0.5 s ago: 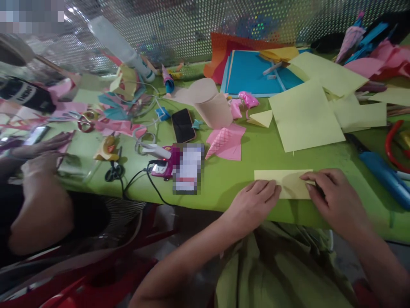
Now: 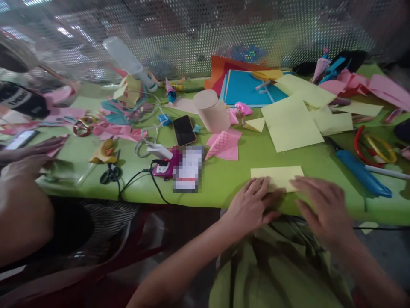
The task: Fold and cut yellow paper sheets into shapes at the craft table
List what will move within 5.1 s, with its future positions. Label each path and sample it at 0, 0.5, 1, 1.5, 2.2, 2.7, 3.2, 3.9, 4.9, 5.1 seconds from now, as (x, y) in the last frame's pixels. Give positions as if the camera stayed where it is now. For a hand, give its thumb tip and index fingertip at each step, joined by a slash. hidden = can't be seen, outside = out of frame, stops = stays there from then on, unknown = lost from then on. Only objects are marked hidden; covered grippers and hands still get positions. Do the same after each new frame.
creased yellow paper sheet: (277, 179) (278, 179) (279, 179) (270, 177) (274, 178) (273, 179) (273, 179) (284, 192) (269, 193) (271, 192)
left hand: (280, 215)/(280, 190) (264, 209)/(271, 190) (251, 213)/(253, 192) (268, 214)/(267, 189) (271, 184)/(274, 162) (272, 186)/(278, 162) (272, 186)/(278, 162) (266, 184)/(273, 189) (266, 194)/(270, 192) (264, 195)/(270, 195)
right hand: (296, 198)/(290, 181) (299, 212)/(294, 191) (299, 210)/(295, 191) (315, 212)/(311, 194) (296, 207)/(289, 195) (295, 207)/(289, 195) (296, 207)/(289, 195) (324, 190)/(318, 174) (296, 200)/(269, 196) (301, 199)/(277, 197)

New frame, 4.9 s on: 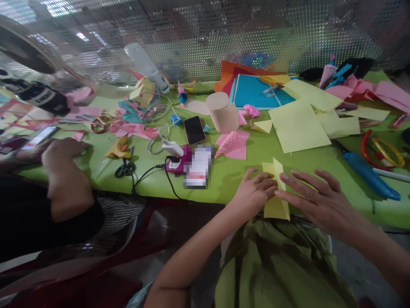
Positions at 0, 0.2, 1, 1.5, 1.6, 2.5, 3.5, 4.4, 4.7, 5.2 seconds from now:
creased yellow paper sheet: (277, 192) (278, 191) (289, 178) (284, 177) stops
left hand: (273, 193)/(277, 191) (272, 193)/(278, 194) (265, 183)/(262, 191) (261, 180)/(259, 174) (261, 180)/(259, 174) (260, 176)/(260, 177) (259, 175)/(260, 176) (270, 182)/(273, 180) (277, 199)/(283, 180) (284, 208)/(289, 185)
right hand: (303, 198)/(278, 194) (309, 198)/(285, 195) (313, 185)/(320, 194) (306, 178)/(307, 167) (307, 179)/(306, 168) (306, 180)/(301, 175) (306, 178)/(300, 174) (305, 177)/(300, 171) (306, 177)/(300, 172) (311, 183)/(306, 170)

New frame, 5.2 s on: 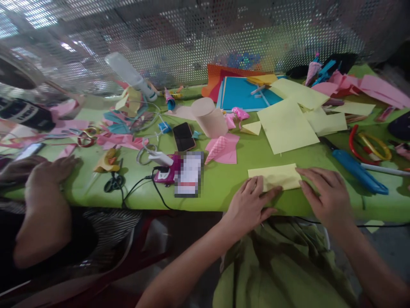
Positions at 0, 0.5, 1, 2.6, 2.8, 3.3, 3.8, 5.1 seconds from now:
creased yellow paper sheet: (274, 177) (275, 175) (274, 176) (274, 182) (273, 182) (281, 165) (281, 136) (291, 137)
left hand: (276, 211)/(280, 187) (274, 211)/(273, 191) (277, 220)/(270, 188) (272, 199)/(273, 185) (269, 189)/(266, 165) (265, 162)/(268, 163) (263, 121)/(245, 113) (272, 143)/(267, 127)
right hand: (300, 184)/(295, 171) (274, 209)/(269, 185) (277, 214)/(271, 189) (310, 192)/(305, 176) (293, 185)/(292, 164) (298, 165)/(295, 147) (289, 131)/(296, 134) unknown

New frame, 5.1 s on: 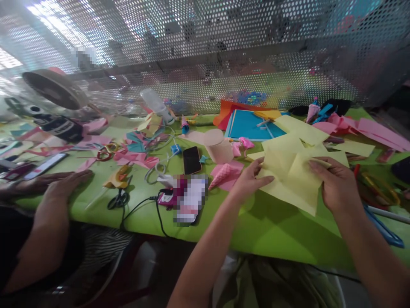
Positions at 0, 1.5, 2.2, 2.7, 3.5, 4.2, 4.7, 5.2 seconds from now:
creased yellow paper sheet: (293, 173) (293, 167) (288, 175) (285, 186) (283, 180) (286, 179) (290, 183) (303, 177)
left hand: (275, 178)/(271, 160) (271, 173)/(269, 170) (255, 171)/(259, 168) (273, 174)/(277, 172) (275, 181)/(276, 185) (272, 175)/(270, 180) (276, 178)/(274, 182) (271, 176)/(266, 181)

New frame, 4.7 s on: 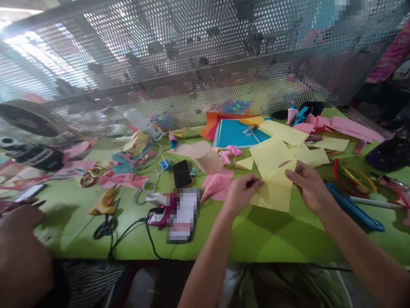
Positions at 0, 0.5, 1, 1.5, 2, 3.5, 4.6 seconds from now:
creased yellow paper sheet: (275, 186) (287, 178) (286, 174) (284, 177) (280, 184) (283, 174) (270, 170)
left hand: (263, 182)/(262, 186) (258, 181)/(255, 186) (248, 169)/(253, 177) (252, 176)/(250, 183) (263, 180)/(265, 179) (258, 180)/(258, 183) (252, 177)/(254, 179)
right hand: (283, 172)/(282, 170) (290, 167)/(292, 159) (295, 163)/(299, 155) (292, 165)/(293, 159) (279, 175)/(281, 169) (286, 169)/(288, 163) (279, 174)/(281, 171)

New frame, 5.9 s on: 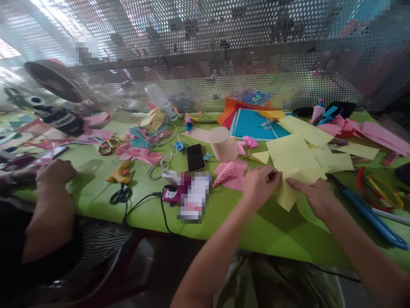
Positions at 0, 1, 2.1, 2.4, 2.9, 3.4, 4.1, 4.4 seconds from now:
creased yellow paper sheet: (295, 182) (295, 176) (296, 176) (295, 173) (302, 172) stops
left hand: (277, 175)/(279, 179) (280, 175)/(283, 170) (272, 174)/(275, 173) (278, 173)/(282, 170) (283, 174)/(286, 168) (286, 174)/(287, 170) (288, 175)/(288, 169) (290, 177)/(289, 170)

